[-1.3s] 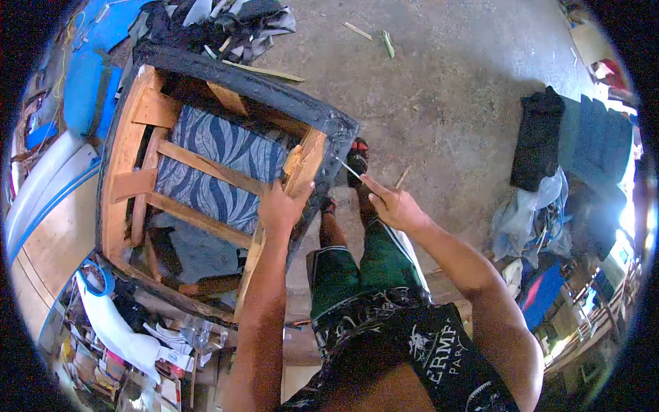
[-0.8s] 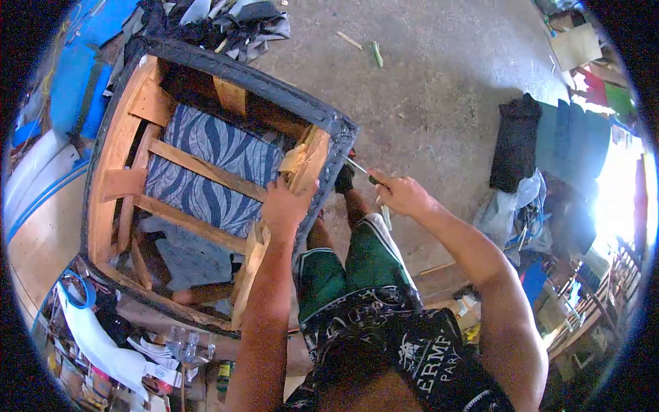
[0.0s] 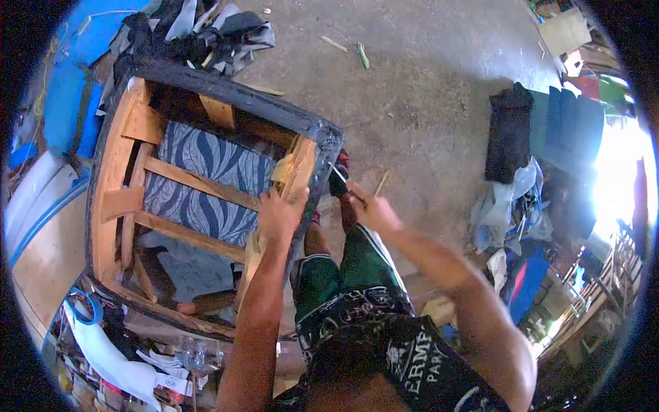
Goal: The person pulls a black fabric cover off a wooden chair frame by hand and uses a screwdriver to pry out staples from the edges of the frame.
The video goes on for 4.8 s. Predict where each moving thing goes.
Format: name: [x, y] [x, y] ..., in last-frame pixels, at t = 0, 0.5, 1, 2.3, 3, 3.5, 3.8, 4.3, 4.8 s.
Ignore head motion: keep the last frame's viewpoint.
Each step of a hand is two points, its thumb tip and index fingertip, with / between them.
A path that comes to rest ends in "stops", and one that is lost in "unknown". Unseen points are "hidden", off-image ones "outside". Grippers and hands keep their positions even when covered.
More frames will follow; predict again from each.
screwdriver with black and yellow handle: [348, 185] [350, 182] [353, 186] [349, 181] [355, 171] [352, 161] [352, 160] [360, 170] [364, 173]
right hand: [352, 207]/[348, 187] [356, 197]/[351, 178] [358, 198]/[354, 180] [355, 198]/[351, 177] [368, 184]/[356, 168] [374, 167]/[354, 157] [373, 168]/[356, 160] [373, 178]/[360, 162] [376, 182]/[373, 167]

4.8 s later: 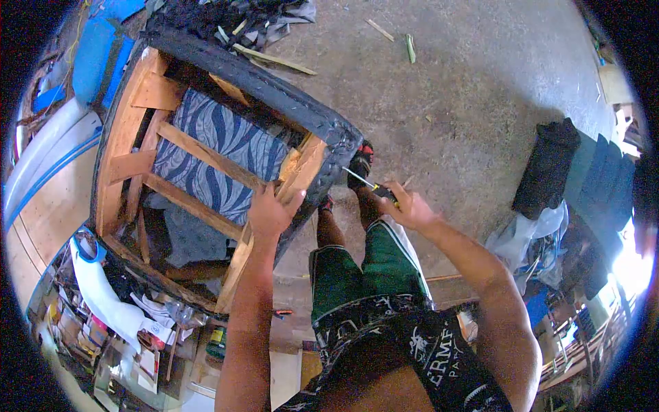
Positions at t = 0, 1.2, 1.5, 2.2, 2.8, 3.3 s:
screwdriver with black and yellow handle: [374, 187] [370, 179] [371, 180] [368, 175] [373, 177] [360, 180]
left hand: [304, 193]/[270, 183] [299, 193]/[274, 189] [280, 208]/[267, 198] [264, 230]/[250, 225] stops
right hand: [383, 201]/[385, 182] [382, 190]/[373, 171] [386, 189]/[377, 172] [385, 188]/[375, 171] [381, 187]/[378, 171] [368, 191]/[367, 175]

